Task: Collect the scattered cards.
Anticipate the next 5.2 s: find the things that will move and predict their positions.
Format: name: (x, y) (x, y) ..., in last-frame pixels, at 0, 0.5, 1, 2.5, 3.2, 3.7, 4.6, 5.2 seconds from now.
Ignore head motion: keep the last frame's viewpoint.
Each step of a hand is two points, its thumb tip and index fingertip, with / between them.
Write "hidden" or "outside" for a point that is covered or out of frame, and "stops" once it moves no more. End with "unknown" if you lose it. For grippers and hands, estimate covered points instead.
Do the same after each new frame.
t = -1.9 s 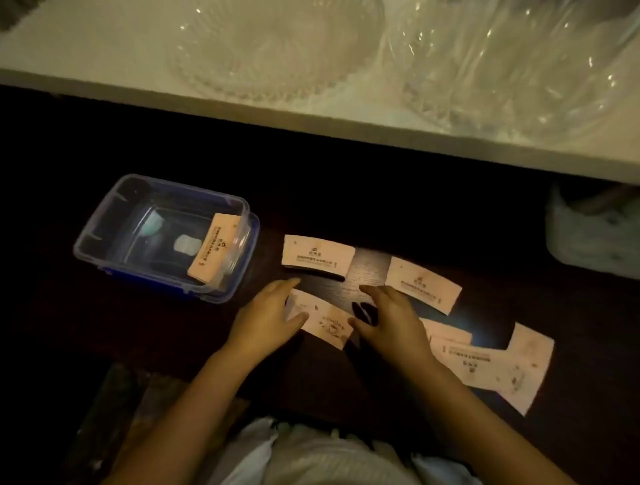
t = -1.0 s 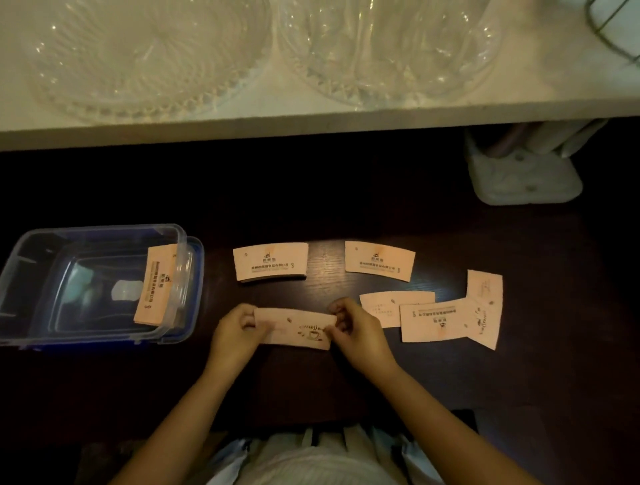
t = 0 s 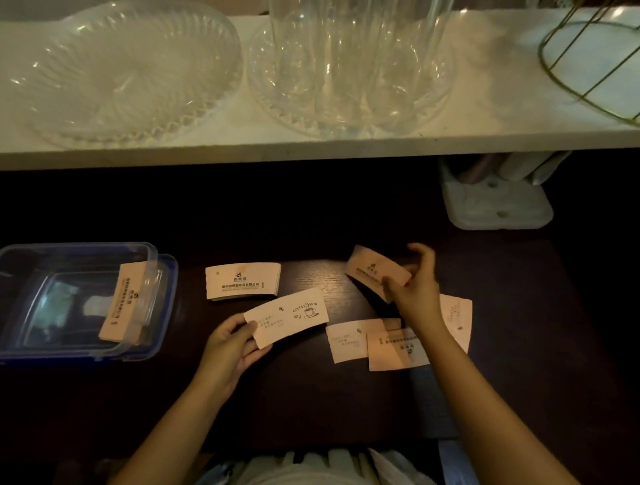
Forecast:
pink printed card: (286, 316) (304, 285) (290, 291) (278, 302) (304, 297) (331, 297) (320, 297) (331, 305)
pink printed card: (379, 273) (325, 298) (305, 319) (288, 311) (310, 312) (336, 301) (327, 303) (344, 305)
pink printed card: (402, 349) (402, 349) (399, 346) (304, 330) (319, 323) (351, 307) (338, 309) (345, 309)
pink printed card: (358, 338) (358, 338) (358, 338) (368, 341) (382, 329) (356, 335) (341, 326) (350, 323)
pink printed card: (455, 322) (455, 322) (455, 322) (455, 322) (455, 322) (455, 322) (450, 314) (360, 339)
left hand: (255, 322)/(261, 314) (290, 306)/(303, 292) (272, 319)/(274, 301) (270, 333)/(266, 312) (292, 325)/(294, 304) (320, 330)/(321, 310) (309, 326)/(310, 309) (323, 330)/(328, 316)
right hand: (386, 279)/(406, 247) (301, 327)/(314, 302) (386, 355)/(398, 315) (377, 357)/(390, 312) (394, 353)/(412, 310) (368, 358)/(389, 301) (482, 347)/(481, 332) (410, 364)/(396, 345)

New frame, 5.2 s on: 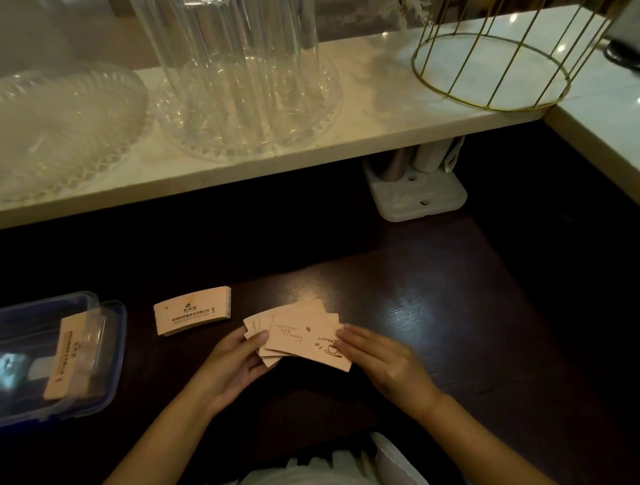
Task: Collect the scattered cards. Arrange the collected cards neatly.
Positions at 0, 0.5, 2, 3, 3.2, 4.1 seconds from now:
pink printed card: (275, 313) (258, 315) hidden hidden hidden hidden
pink printed card: (307, 339) (294, 346) hidden hidden hidden hidden
left hand: (269, 337)/(276, 324) (260, 342)/(264, 317) (276, 333)/(271, 309) (269, 354)/(288, 355) (245, 337)/(262, 330) (175, 318)/(165, 311)
right hand: (353, 351)/(338, 337) (317, 359)/(337, 288) (316, 333)/(313, 317) (303, 344)/(287, 325) (309, 345)/(299, 324) (236, 301)/(242, 287)

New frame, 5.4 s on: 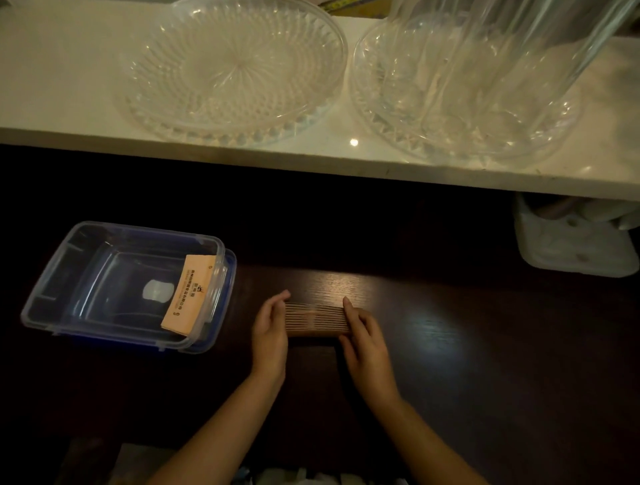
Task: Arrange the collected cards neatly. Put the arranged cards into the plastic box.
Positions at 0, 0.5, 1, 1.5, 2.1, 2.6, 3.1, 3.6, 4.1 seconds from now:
stack of pink cards: (317, 319) (310, 322) (319, 326) (300, 333) (193, 309) (111, 273) (140, 283) (152, 288) (149, 288)
left hand: (282, 300)/(290, 288) (291, 344)/(281, 293) (291, 339)/(291, 303) (290, 323)/(292, 315) (195, 301)/(201, 287) (127, 270)/(126, 259) (157, 282)/(154, 272) (159, 283)/(169, 277) (140, 272)/(140, 253)
right hand: (339, 335)/(349, 294) (336, 332)/(348, 291) (345, 340)/(344, 311) (308, 357)/(313, 344) (214, 306)/(216, 303) (164, 295)/(180, 245) (172, 304)/(185, 258) (172, 304)/(185, 257) (167, 303)/(180, 257)

